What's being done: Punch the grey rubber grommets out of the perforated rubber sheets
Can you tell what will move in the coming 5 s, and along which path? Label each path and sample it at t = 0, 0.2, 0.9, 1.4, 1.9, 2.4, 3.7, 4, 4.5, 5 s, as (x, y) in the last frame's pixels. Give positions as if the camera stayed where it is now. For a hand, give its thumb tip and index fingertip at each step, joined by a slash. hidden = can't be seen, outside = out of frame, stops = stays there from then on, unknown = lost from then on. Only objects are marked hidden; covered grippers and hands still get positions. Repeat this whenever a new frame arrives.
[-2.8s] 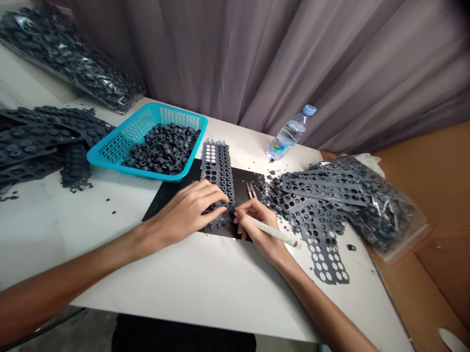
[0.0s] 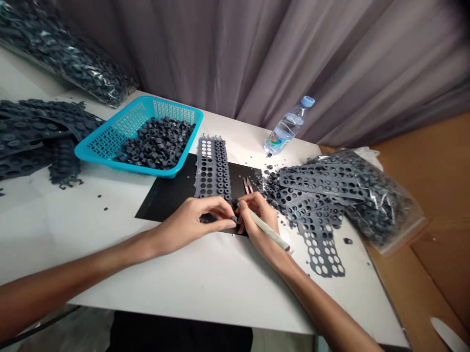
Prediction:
grey rubber grommet: (235, 219) (232, 205) hidden hidden hidden hidden hidden hidden hidden hidden
grey rubber grommet: hidden hidden hidden (233, 204) (234, 210) (235, 214) (235, 217) stops
left hand: (235, 224)/(232, 220) (234, 215)/(227, 205) (220, 209)/(220, 203) (233, 208)/(227, 205) (233, 207)/(241, 207) (234, 210)/(242, 209) (236, 218)/(240, 212) (235, 221)/(242, 211) (234, 222)/(243, 216) (232, 221)/(243, 216)

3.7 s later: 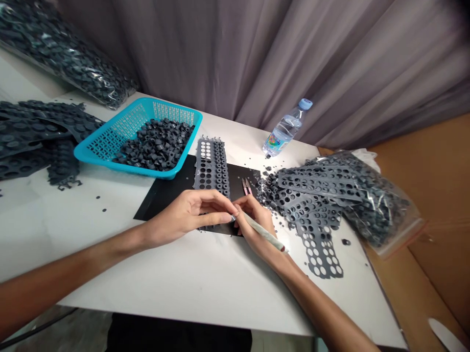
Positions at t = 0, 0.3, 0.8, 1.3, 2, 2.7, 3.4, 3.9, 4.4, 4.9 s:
left hand: (234, 219)/(238, 213) (234, 222)/(240, 213) (232, 223)/(241, 217) (230, 222)/(241, 217) (230, 220)/(240, 212) (233, 220)/(240, 216) (234, 221)/(237, 218) (167, 145)/(169, 141) (219, 206)/(227, 196) (219, 212)/(222, 207)

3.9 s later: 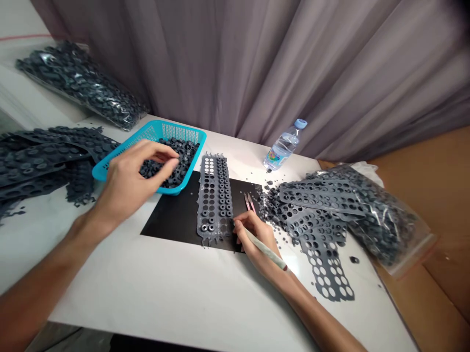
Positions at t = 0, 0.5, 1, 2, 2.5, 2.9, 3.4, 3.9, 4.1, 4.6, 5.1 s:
grey perforated rubber sheet: (214, 198) (216, 194) (210, 199) (207, 204) stops
grey rubber grommet: hidden hidden hidden (223, 208) (228, 222) (229, 223) hidden hidden hidden hidden hidden
grey rubber grommet: hidden hidden hidden hidden hidden hidden hidden hidden hidden (219, 226) (206, 187)
left hand: (175, 165)/(177, 161) (222, 221)/(230, 211) (222, 227)/(225, 222) (221, 206)/(222, 211) (228, 222)/(233, 218) (228, 223)/(237, 219) (188, 173)/(192, 167) (219, 232)/(218, 227) (220, 235)/(220, 225) (219, 229)/(223, 228) (210, 188)/(208, 188)
right hand: (237, 221)/(237, 228) (239, 218)/(240, 225) (239, 226)/(239, 230) (232, 232)/(233, 238) (238, 221)/(237, 228) (235, 224)/(237, 230) (233, 224)/(235, 232) (228, 228)/(228, 233) stops

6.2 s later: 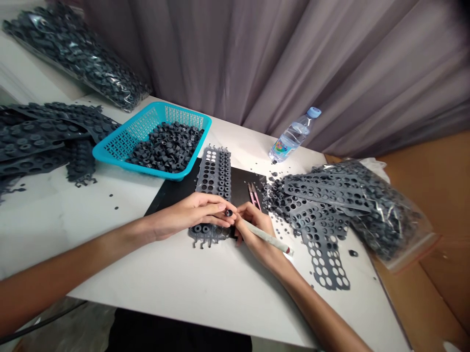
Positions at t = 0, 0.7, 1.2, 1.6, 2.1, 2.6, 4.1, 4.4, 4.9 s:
left hand: (229, 206)/(240, 211) (205, 178)/(212, 169) (227, 231)/(230, 207) (228, 238)/(232, 208) (226, 217)/(231, 209) (226, 216)/(230, 210) (226, 220)/(232, 212) stops

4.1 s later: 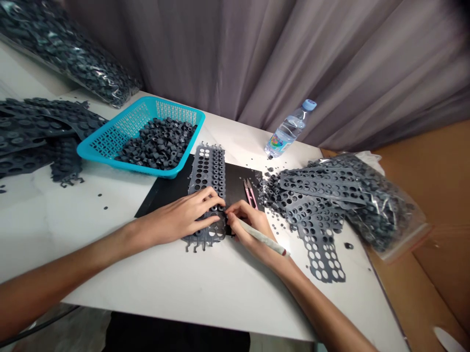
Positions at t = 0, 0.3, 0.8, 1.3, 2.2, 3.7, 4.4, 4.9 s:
left hand: (220, 217)/(227, 208) (220, 217)/(225, 209) (220, 217)/(225, 209) (221, 211)/(226, 209) (215, 193)/(220, 196) (222, 207)/(224, 211) (220, 196)/(227, 198) (223, 198)/(228, 201)

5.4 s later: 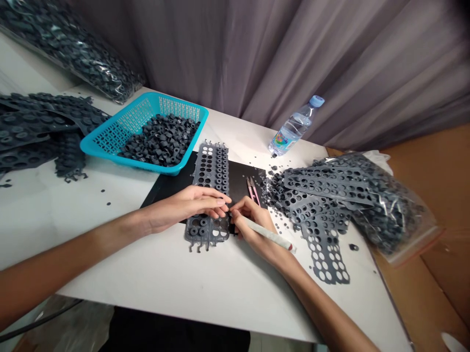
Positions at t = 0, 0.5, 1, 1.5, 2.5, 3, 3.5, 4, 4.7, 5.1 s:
white pen-shaped craft knife: (263, 232) (260, 237) (260, 235) (261, 235) (260, 234) (261, 244) (261, 242) (261, 243) (260, 245) (259, 248)
grey rubber grommet: (226, 204) (226, 209) (220, 200) (221, 201) (225, 207) (225, 210) (222, 207) (222, 205) (225, 211) (225, 214)
left hand: (226, 202)/(232, 202) (227, 201)/(233, 207) (223, 193)/(229, 203) (224, 193)/(231, 201) (225, 209)/(231, 204) (225, 207)/(231, 208) (227, 190)/(230, 206) (226, 198)/(231, 206) (227, 204)/(227, 213) (223, 210)/(228, 213)
right hand: (233, 211)/(234, 217) (232, 215)/(233, 220) (233, 215)/(232, 220) (233, 214)/(233, 219) (232, 214)/(233, 218) (232, 220)/(231, 222) stops

